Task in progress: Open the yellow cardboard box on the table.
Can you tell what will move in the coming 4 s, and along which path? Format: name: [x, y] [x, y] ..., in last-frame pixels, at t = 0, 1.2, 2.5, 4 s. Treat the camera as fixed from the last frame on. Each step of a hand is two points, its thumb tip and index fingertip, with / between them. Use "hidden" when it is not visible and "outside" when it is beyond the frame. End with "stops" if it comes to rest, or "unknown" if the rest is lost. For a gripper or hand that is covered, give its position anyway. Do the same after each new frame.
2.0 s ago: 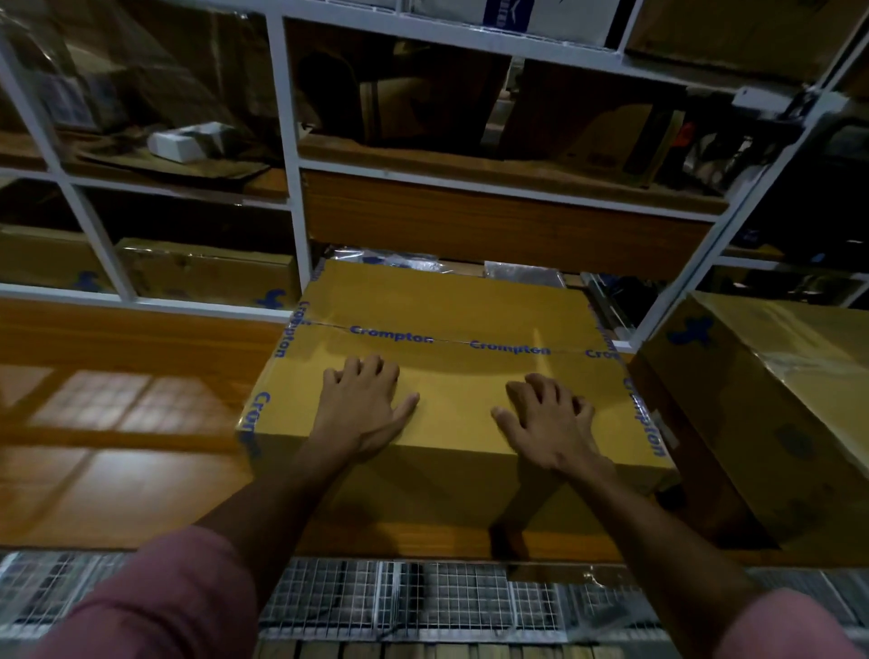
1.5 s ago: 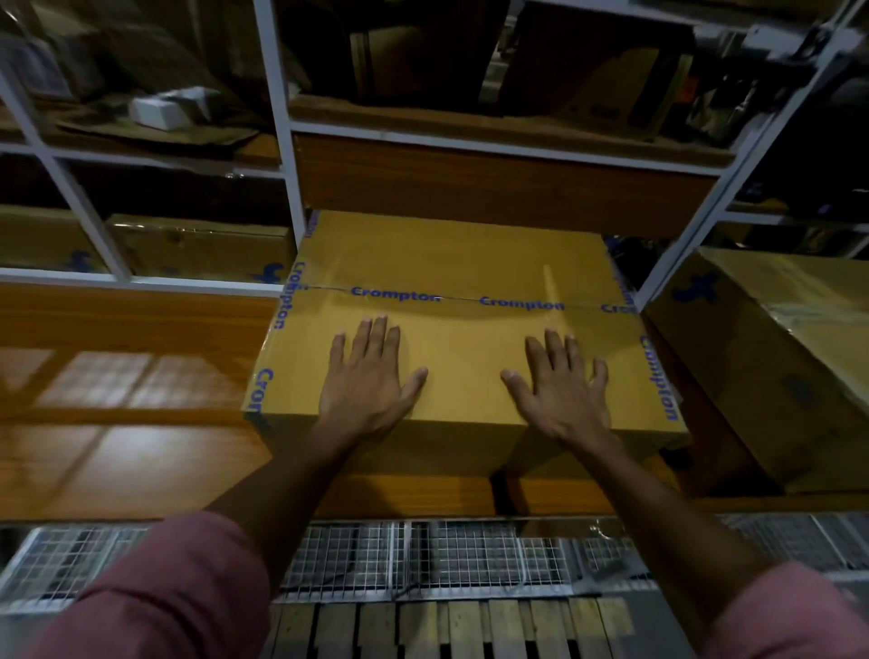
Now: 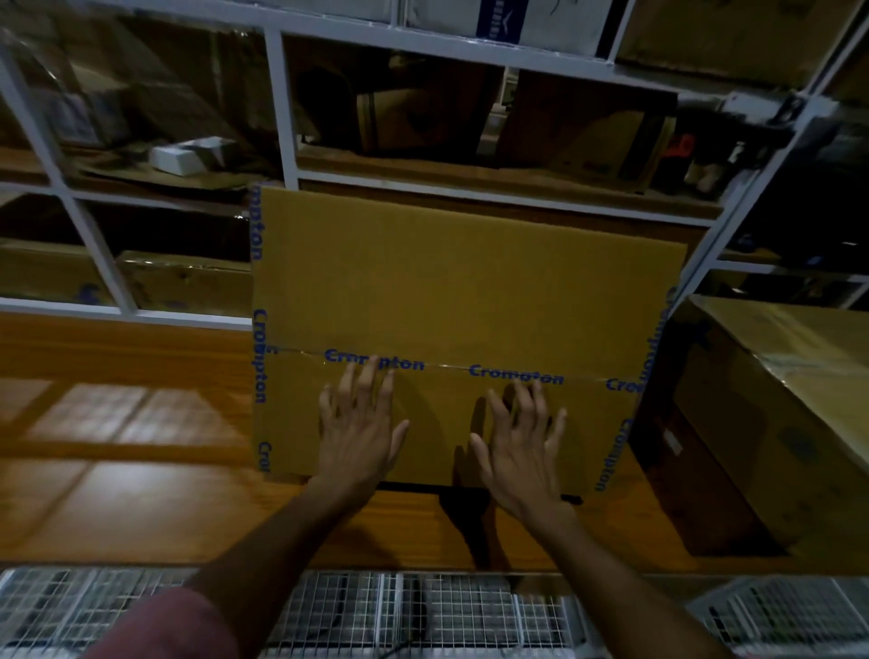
large yellow Crompton cardboard box: [459, 347] [475, 395] [416, 478] [389, 427]
left hand: [403, 427]/[382, 377] [397, 325]/[379, 294] [362, 515]/[339, 450] [255, 418]/[246, 407]
right hand: [476, 437]/[492, 397] [570, 347]/[582, 308] [483, 523]/[497, 483] [344, 412]/[359, 386]

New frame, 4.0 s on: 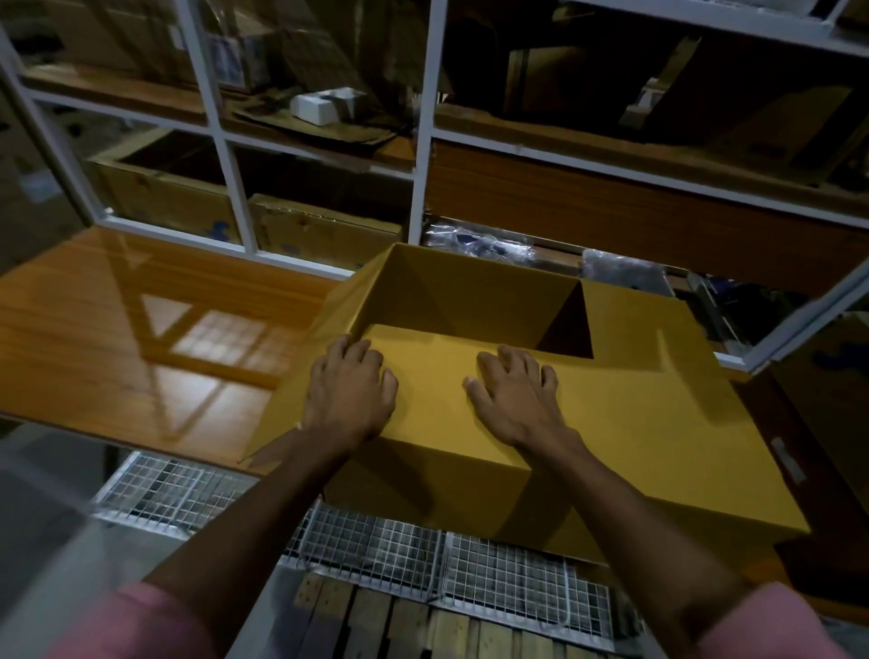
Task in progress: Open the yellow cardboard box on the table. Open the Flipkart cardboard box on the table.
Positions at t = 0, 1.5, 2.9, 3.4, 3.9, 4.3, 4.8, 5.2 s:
large yellow Crompton cardboard box: [516, 401] [542, 446] [458, 448] [477, 444] [508, 434] [517, 443] [438, 378] [438, 378]
left hand: [390, 370]/[377, 358] [489, 496]/[480, 481] [563, 496]/[510, 491] [526, 521]/[498, 480] [543, 509]/[515, 484] [549, 519]/[525, 502] [653, 513]/[606, 444] [816, 486]/[775, 402]
right hand: [471, 378]/[481, 355] [567, 521]/[550, 470] [675, 481]/[708, 448] [723, 506]/[728, 492] [695, 548]/[720, 524] [696, 554]/[725, 539] [764, 537]/[788, 477] outside

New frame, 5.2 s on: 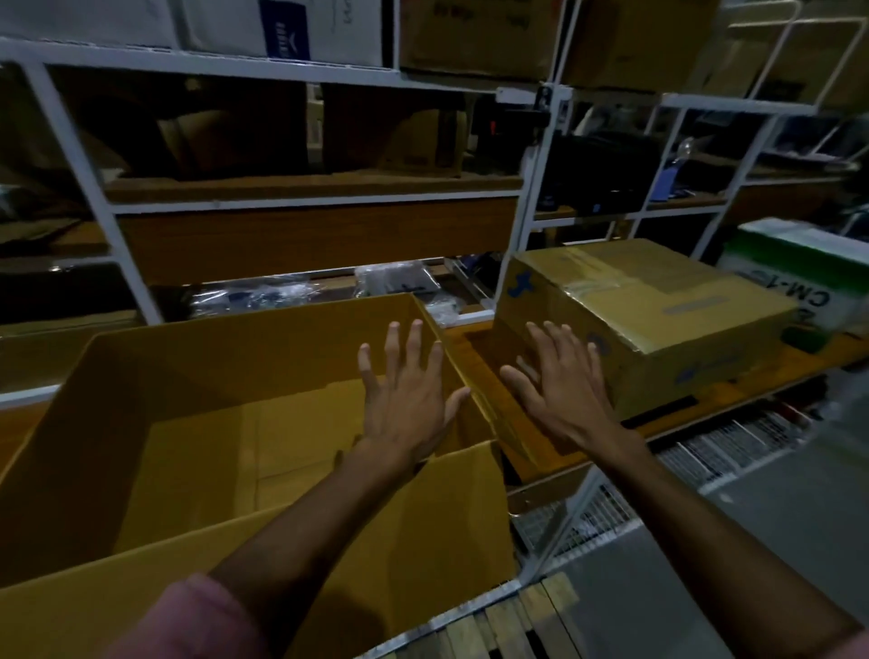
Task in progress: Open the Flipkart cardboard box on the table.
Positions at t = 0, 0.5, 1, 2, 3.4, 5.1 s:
brown Flipkart cardboard box: [638, 319] [638, 319] [660, 314] [626, 328] [664, 263] [679, 289]
left hand: [467, 384]/[436, 338] [605, 326]/[566, 292] [637, 304]/[599, 286] [592, 271]/[555, 257] [618, 273]/[617, 204] [628, 363]/[643, 320]
right hand: [511, 364]/[533, 324] [646, 300]/[641, 283] [659, 309]/[655, 296] [664, 255]/[653, 250] [717, 269]/[767, 212] [741, 339]/[775, 297]

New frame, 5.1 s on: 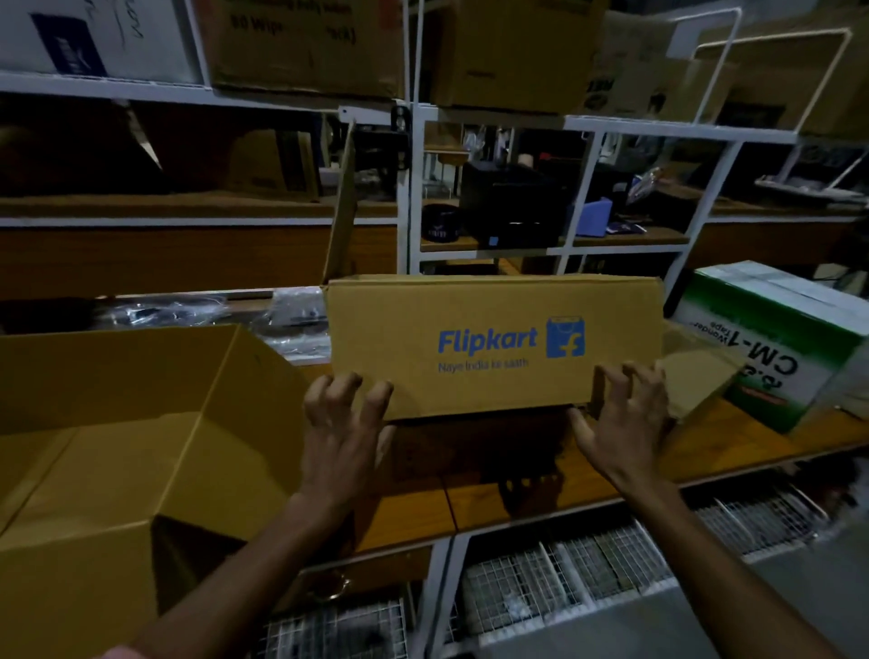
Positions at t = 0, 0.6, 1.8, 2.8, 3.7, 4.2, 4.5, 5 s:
brown Flipkart cardboard box: [492, 347] [472, 367] [442, 358] [466, 363] [447, 389] [451, 391] [461, 395] [463, 400]
left hand: [384, 437]/[379, 385] [404, 445]/[397, 387] [377, 374]/[365, 361] [387, 248]/[366, 271] [422, 419]/[408, 407] [425, 388]/[411, 405] [433, 385]/[419, 401] [433, 387]/[415, 407]
right hand: [571, 418]/[606, 368] [507, 451]/[523, 391] [416, 359]/[421, 340] [446, 235]/[457, 259] [435, 398]/[439, 404] [494, 348]/[524, 313] [553, 343]/[588, 327] [559, 360]/[578, 347]

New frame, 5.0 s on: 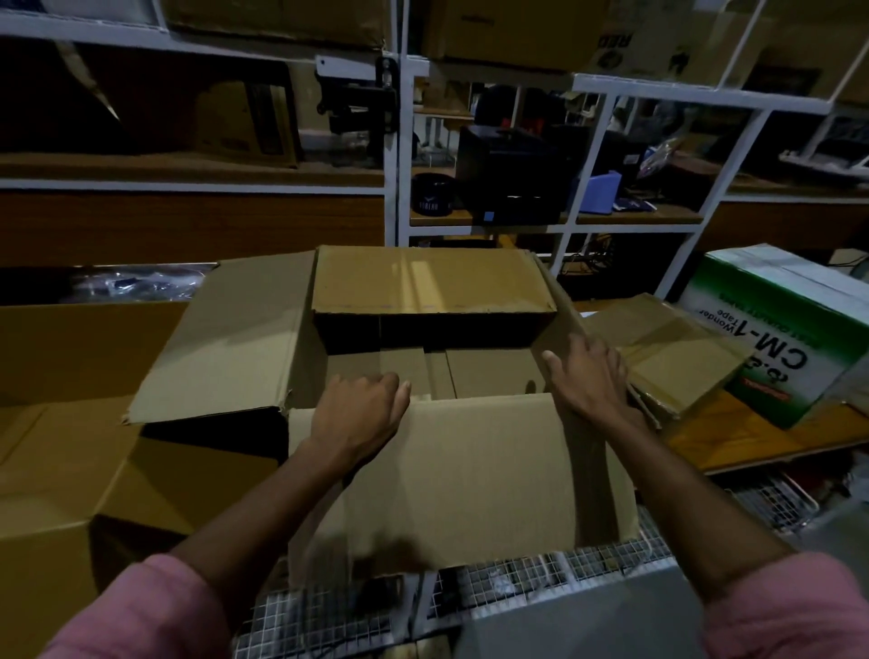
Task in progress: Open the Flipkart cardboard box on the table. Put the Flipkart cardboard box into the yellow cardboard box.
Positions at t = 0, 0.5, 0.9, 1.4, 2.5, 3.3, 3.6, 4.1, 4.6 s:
brown Flipkart cardboard box: [441, 394] [437, 389] [434, 392] [444, 389] outside outside outside outside outside
left hand: [406, 381]/[388, 401] [387, 401]/[366, 397] [368, 426]/[328, 392] [381, 459]/[341, 412] outside outside outside outside outside
right hand: [549, 352]/[571, 338] [495, 393]/[497, 379] [519, 420]/[549, 380] [543, 449]/[562, 391] [165, 446]/[220, 377] outside outside outside outside

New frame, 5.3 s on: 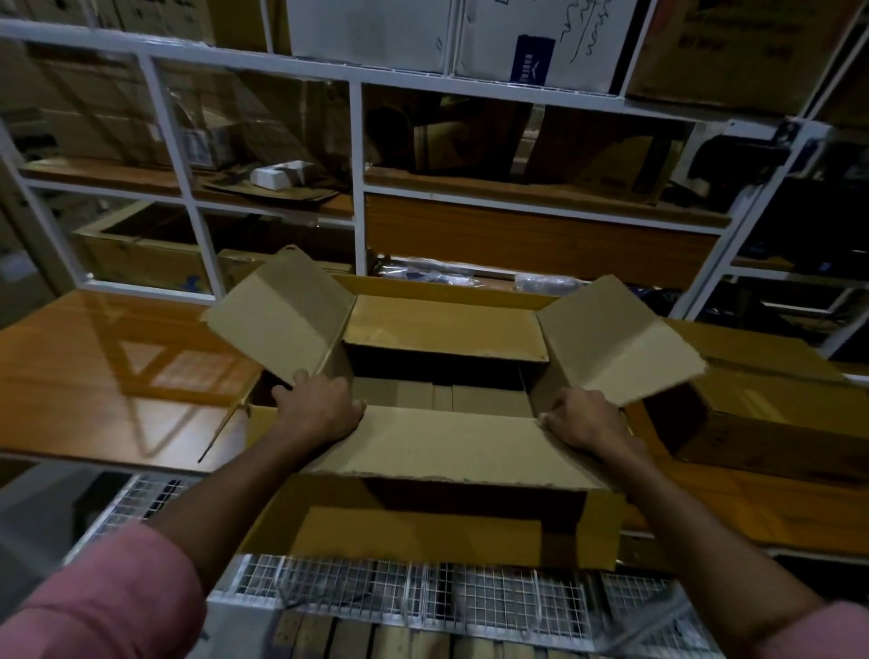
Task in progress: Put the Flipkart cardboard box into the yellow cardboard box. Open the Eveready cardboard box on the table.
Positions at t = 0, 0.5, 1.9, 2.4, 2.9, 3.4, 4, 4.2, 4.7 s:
brown Flipkart cardboard box: [448, 387] [446, 364] [443, 410] [438, 415] [435, 403] [430, 371] stops
left hand: [364, 400]/[337, 402] [372, 361]/[360, 370] [442, 302]/[431, 261] [437, 309]/[433, 272] [453, 297]/[453, 271] [527, 284]/[523, 242] [725, 357]/[726, 316] [778, 364]/[774, 332] [775, 418]/[743, 388]
right hand: [538, 415]/[553, 417] [500, 385]/[507, 387] [470, 295]/[475, 258] [472, 301]/[475, 273] [473, 287]/[472, 267] [533, 270]/[543, 240] [728, 333]/[743, 308] [790, 346]/[803, 331] [810, 396]/[800, 393]

